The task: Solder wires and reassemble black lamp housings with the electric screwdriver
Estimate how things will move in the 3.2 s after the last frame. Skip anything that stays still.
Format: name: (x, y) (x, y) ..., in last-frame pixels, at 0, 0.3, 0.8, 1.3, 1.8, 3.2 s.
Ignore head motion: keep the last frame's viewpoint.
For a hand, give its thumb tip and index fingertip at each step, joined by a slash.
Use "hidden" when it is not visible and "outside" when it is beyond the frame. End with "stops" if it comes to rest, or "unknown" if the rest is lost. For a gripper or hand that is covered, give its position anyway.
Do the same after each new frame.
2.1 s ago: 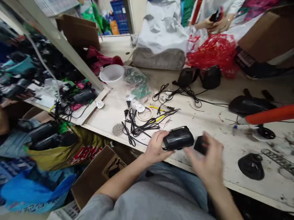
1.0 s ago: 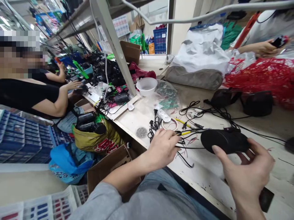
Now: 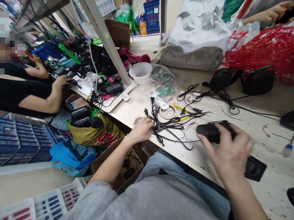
black lamp housing with cord: (216, 132) (220, 134) (220, 134) (220, 134) (220, 134) (132, 131)
left hand: (149, 129)/(153, 128) (149, 129)/(152, 129) (152, 130)/(151, 129) (152, 123)/(149, 124) (167, 131)/(170, 125) (59, 44)/(60, 32)
right hand: (195, 135)/(209, 127) (154, 142)/(160, 142) (161, 136)/(162, 138) (166, 135)/(166, 136) (176, 134)/(175, 136) (153, 147)/(154, 139)

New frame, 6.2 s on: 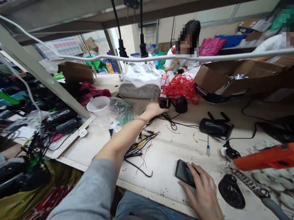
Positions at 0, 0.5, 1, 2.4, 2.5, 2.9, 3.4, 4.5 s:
orange electric screwdriver: (269, 158) (269, 158) (269, 158) (269, 158) (278, 161) (272, 159) (260, 160) (193, 189)
black lamp housing with cord: (164, 103) (156, 98) (161, 143) (158, 172) (160, 174) (162, 178) stops
left hand: (169, 111)/(163, 100) (159, 97)/(153, 96) (151, 152)/(146, 134) (153, 178)/(149, 161) (154, 178)/(149, 162) outside/(230, 202) outside/(213, 207) (144, 170)/(146, 162)
right hand: (181, 180)/(186, 162) (189, 177)/(193, 162) unknown

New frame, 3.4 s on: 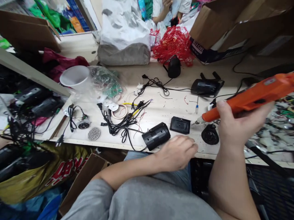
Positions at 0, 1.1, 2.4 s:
orange electric screwdriver: (250, 98) (186, 133) (193, 136)
left hand: (194, 155)/(197, 147) (139, 133)/(141, 127) (161, 144)/(157, 129)
right hand: (213, 103)/(249, 92) (182, 130)/(201, 107) (175, 135)/(179, 122)

